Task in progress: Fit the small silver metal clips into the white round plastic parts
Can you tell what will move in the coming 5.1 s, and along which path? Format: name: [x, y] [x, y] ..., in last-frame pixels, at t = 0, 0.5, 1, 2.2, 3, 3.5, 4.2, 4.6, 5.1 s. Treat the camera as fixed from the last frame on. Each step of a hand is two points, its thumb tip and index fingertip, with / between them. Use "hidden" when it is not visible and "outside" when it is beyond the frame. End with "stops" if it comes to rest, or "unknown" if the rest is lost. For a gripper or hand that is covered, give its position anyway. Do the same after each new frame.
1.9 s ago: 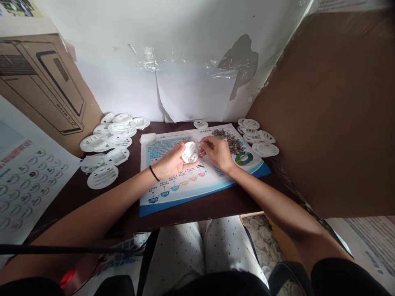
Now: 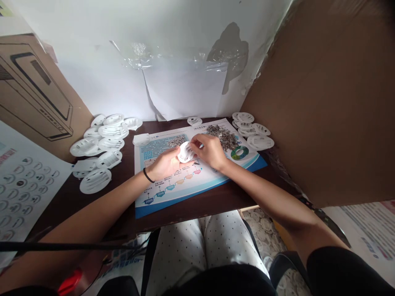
left hand: [182, 145]/[193, 147] [184, 147]/[193, 148] [184, 147]/[186, 152] [184, 143]/[194, 143] [180, 140]/[194, 142] [183, 142]/[192, 146] [189, 145]/[193, 153] [182, 136]/[190, 150] [184, 138]/[194, 153]

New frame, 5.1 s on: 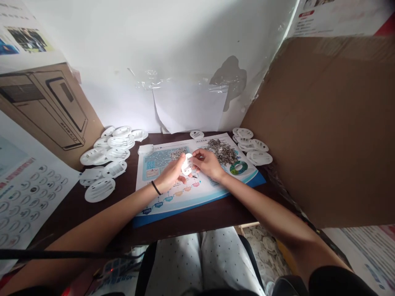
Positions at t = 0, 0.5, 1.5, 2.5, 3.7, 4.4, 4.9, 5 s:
left hand: [186, 153]/[195, 166] [189, 159]/[195, 170] [179, 153]/[192, 159] [182, 165]/[187, 153] [179, 154]/[193, 164] [183, 159]/[191, 152] [187, 162]/[195, 157] [186, 161]/[196, 158]

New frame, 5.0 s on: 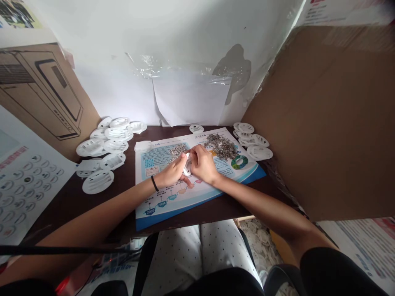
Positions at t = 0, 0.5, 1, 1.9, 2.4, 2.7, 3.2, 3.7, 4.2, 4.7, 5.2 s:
left hand: [187, 153]/[197, 151] [175, 143]/[196, 155] [178, 143]/[195, 164] [176, 146]/[197, 156] [176, 146]/[196, 155] [179, 145]/[195, 159] [190, 154]/[192, 159] [184, 148]/[189, 156] [192, 153]/[190, 158] [187, 149]/[190, 157] [177, 142]/[191, 158]
right hand: [192, 154]/[191, 157] [192, 154]/[187, 152] [190, 157]/[189, 160] [195, 151]/[189, 152] [192, 156]/[186, 155] [191, 155]/[187, 156] [194, 154]/[192, 157] [192, 150]/[192, 153] [193, 153]/[191, 157] [203, 146]/[201, 149] [190, 162]/[184, 157]

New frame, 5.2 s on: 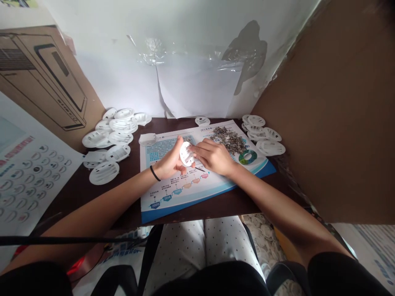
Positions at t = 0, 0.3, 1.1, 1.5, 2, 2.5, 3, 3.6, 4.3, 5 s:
white round plastic part: [186, 154] [186, 157] [187, 159] [186, 158] [185, 156] [194, 145] [191, 151] [190, 153] [189, 155] [192, 149]
left hand: [182, 134]/[196, 152] [190, 139]/[192, 156] [187, 142]/[191, 161] [187, 143]/[190, 157] [182, 140]/[190, 151] [187, 142]/[190, 135] [186, 144]/[187, 147] [184, 143]/[185, 147] [181, 146]/[184, 148] [189, 138]/[191, 146]
right hand: [195, 155]/[189, 150] [195, 155]/[189, 152] [195, 159]/[186, 153] [191, 161]/[186, 151] [190, 157]/[191, 151] [196, 139]/[197, 135] [191, 146]/[190, 143] [189, 147]/[189, 146] [188, 149]/[188, 149] [195, 143]/[194, 143]

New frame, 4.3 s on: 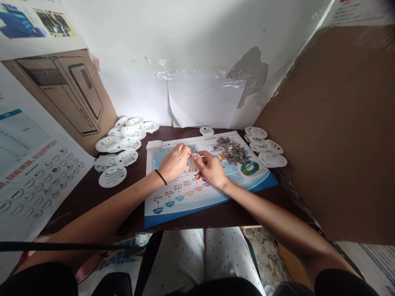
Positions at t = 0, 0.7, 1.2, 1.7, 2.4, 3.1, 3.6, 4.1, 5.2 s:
white round plastic part: [193, 163] [196, 157] [196, 157] [194, 154] [184, 158] [188, 165] [190, 165] [191, 164] [176, 149]
thin metal rod tool: [197, 176] [197, 176] [197, 176] [197, 176] [202, 154] [199, 158] [199, 160] [199, 161] [195, 174]
left hand: [186, 154]/[188, 156] [194, 147]/[196, 154] [191, 145]/[193, 154] [192, 148]/[196, 140] [184, 140]/[194, 155] [193, 151]/[192, 167] [191, 155]/[193, 168] [191, 154]/[192, 166] [170, 138]/[182, 142]
right hand: [192, 157]/[192, 157] [200, 152]/[199, 152] [200, 152]/[198, 152] [200, 149]/[198, 159] [202, 151]/[207, 151] [193, 158]/[193, 160] [194, 159]/[194, 163] [195, 161]/[196, 167] [195, 162]/[193, 163]

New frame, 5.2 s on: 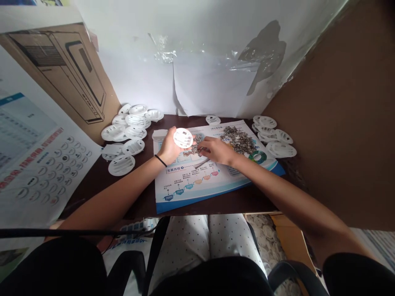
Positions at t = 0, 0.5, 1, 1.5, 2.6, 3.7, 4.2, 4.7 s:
white round plastic part: [183, 138] [184, 140] [188, 141] [190, 140] [198, 147] [200, 149] stops
left hand: [176, 126]/[189, 131] [175, 126]/[189, 131] [181, 128]/[196, 133] [188, 132]/[197, 133] [193, 135]/[206, 137] [194, 137]/[208, 142] [197, 137]/[213, 144] [197, 136]/[213, 146]
right hand: [202, 152]/[199, 153] [204, 138]/[206, 142] [207, 142]/[206, 141] [207, 138]/[209, 142] [211, 139]/[210, 143] [209, 142]/[207, 146] stops

